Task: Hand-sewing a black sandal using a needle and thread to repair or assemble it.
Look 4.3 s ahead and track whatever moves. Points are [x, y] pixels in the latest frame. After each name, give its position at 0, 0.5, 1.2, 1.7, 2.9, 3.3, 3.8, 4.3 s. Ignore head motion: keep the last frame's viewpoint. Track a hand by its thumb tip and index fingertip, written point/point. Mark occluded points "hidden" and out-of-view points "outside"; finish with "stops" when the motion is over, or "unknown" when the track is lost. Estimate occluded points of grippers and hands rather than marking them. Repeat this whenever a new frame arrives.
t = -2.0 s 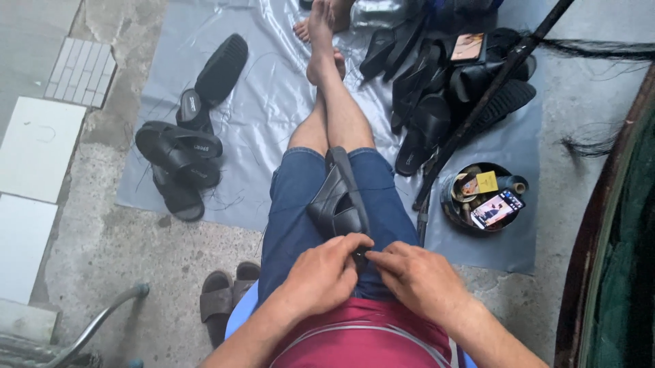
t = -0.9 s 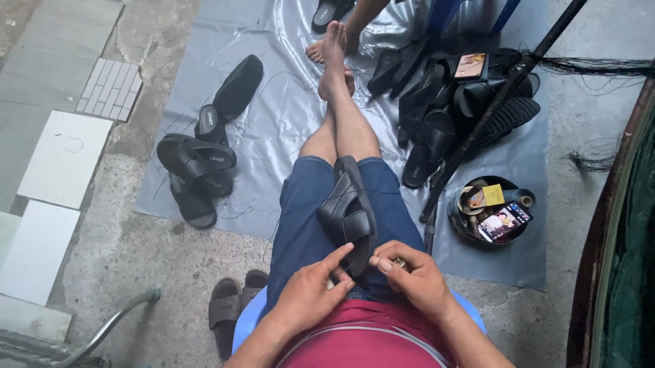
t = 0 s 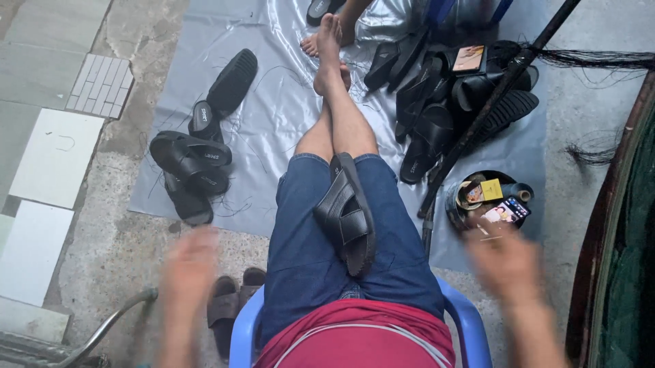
brass-handled sewing awl: [487, 236] [410, 248] [406, 259] hidden [381, 257] stops
left hand: [213, 243]/[214, 234] [352, 278]/[358, 277] [357, 257]/[368, 247] [208, 211]/[202, 206] [375, 262]/[374, 259] [374, 263]/[374, 259] [361, 260]/[367, 259] [363, 256]/[385, 236]
right hand: [480, 230]/[482, 224] [392, 247]/[389, 246] [384, 261]/[384, 264] [418, 258]/[403, 239] [397, 271]/[385, 252] [393, 266]/[383, 253] [387, 268]/[377, 254] [395, 275]/[382, 254]

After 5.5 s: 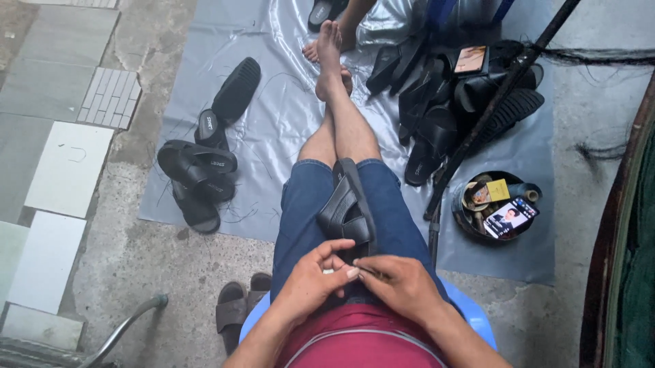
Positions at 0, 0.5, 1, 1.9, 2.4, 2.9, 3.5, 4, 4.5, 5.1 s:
brass-handled sewing awl: [377, 272] [391, 266] [405, 259] [403, 272] [381, 251] [377, 256] [380, 259] [374, 254] stops
black sewing thread: [355, 266] [359, 260] [375, 260] [376, 266] [339, 243] [305, 222] [298, 224] [286, 222] [306, 220] [302, 223]
left hand: [355, 269]/[355, 246] [340, 265]/[345, 259] [342, 293]/[348, 303] [371, 276]/[375, 260] [253, 248]/[252, 226] [373, 269]/[367, 258] [375, 266]/[372, 266] [349, 273]/[352, 274] [359, 258]/[367, 245] [363, 259]/[376, 240]
right hand: [364, 274]/[356, 266] [639, 227]/[622, 227] [385, 261]/[384, 262] [383, 274]/[383, 277] [400, 267]/[382, 251] [403, 269]/[378, 254] [398, 270]/[382, 256] [389, 267]/[378, 255] stops

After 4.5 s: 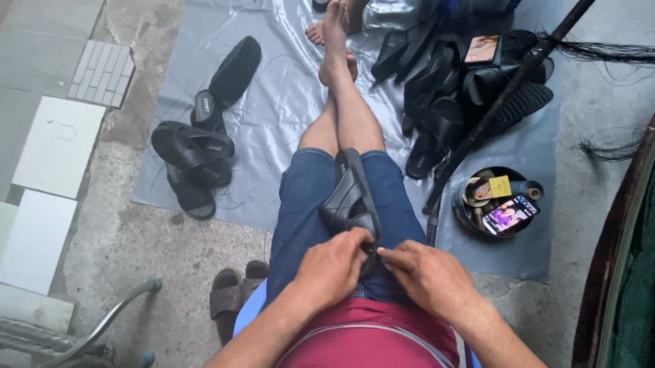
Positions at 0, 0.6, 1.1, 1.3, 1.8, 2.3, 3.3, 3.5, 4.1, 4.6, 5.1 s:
brass-handled sewing awl: [376, 252] [374, 252] [423, 263] [414, 258] [374, 265] [636, 245] [408, 247] [410, 251] [403, 269] [384, 248] [378, 249]
black sewing thread: [307, 213] [303, 215] [359, 242] [380, 253] [353, 258] [360, 256] [376, 251] [377, 253] [377, 264] [374, 258] [372, 251]
left hand: [360, 254]/[370, 240] [365, 255]/[379, 236] [364, 251]/[382, 236] [365, 268]/[372, 241] [352, 278]/[349, 240] [135, 230]/[138, 238] [341, 280]/[352, 288] [373, 278]/[364, 249] [372, 271]/[377, 257] [257, 233]/[259, 215] [373, 260]/[369, 254]
right hand: [388, 267]/[379, 250] [388, 268]/[377, 250] [396, 271]/[396, 246] [390, 255]/[388, 260] [371, 269]/[359, 261] outside [388, 249]/[383, 250] [389, 253]/[383, 253] [386, 271]/[385, 272] [404, 263]/[386, 249] [403, 260]/[380, 247]

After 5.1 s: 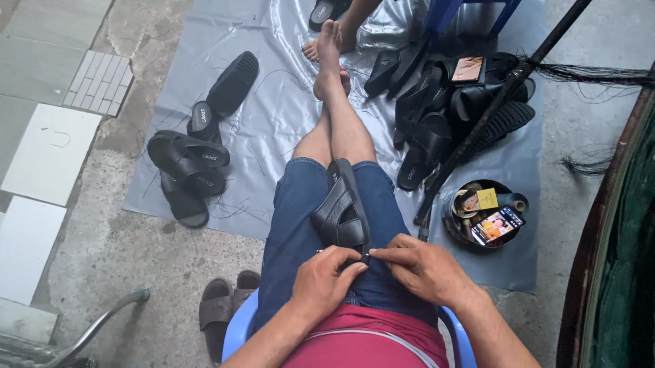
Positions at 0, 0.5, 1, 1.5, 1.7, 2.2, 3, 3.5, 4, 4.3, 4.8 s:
brass-handled sewing awl: [368, 255] [374, 257] [373, 253] [365, 254] [373, 259] [381, 257] [395, 253] [364, 262] [501, 218] [402, 256] [393, 258]
black sewing thread: [362, 257] [367, 258] [365, 254] [352, 250] [367, 255] [369, 255] [373, 254] [345, 262] [351, 258] [360, 257] [360, 262]
left hand: [363, 265]/[360, 259] [368, 266]/[368, 260] [366, 264]/[367, 258] [340, 265]/[345, 266] [359, 260]/[365, 256] [360, 253]/[378, 237] [344, 278]/[350, 242] [341, 259]/[343, 240] [336, 266]/[340, 268] [333, 269]/[338, 265] [334, 275]/[343, 279]
right hand: [393, 266]/[371, 253] [392, 266]/[377, 253] [388, 260]/[375, 252] [379, 266]/[367, 254] [379, 267]/[368, 255] [403, 274]/[383, 253] [381, 252]/[386, 265] [355, 263]/[351, 259] [489, 209]/[483, 196] [386, 251]/[381, 243] [380, 259]/[376, 241]

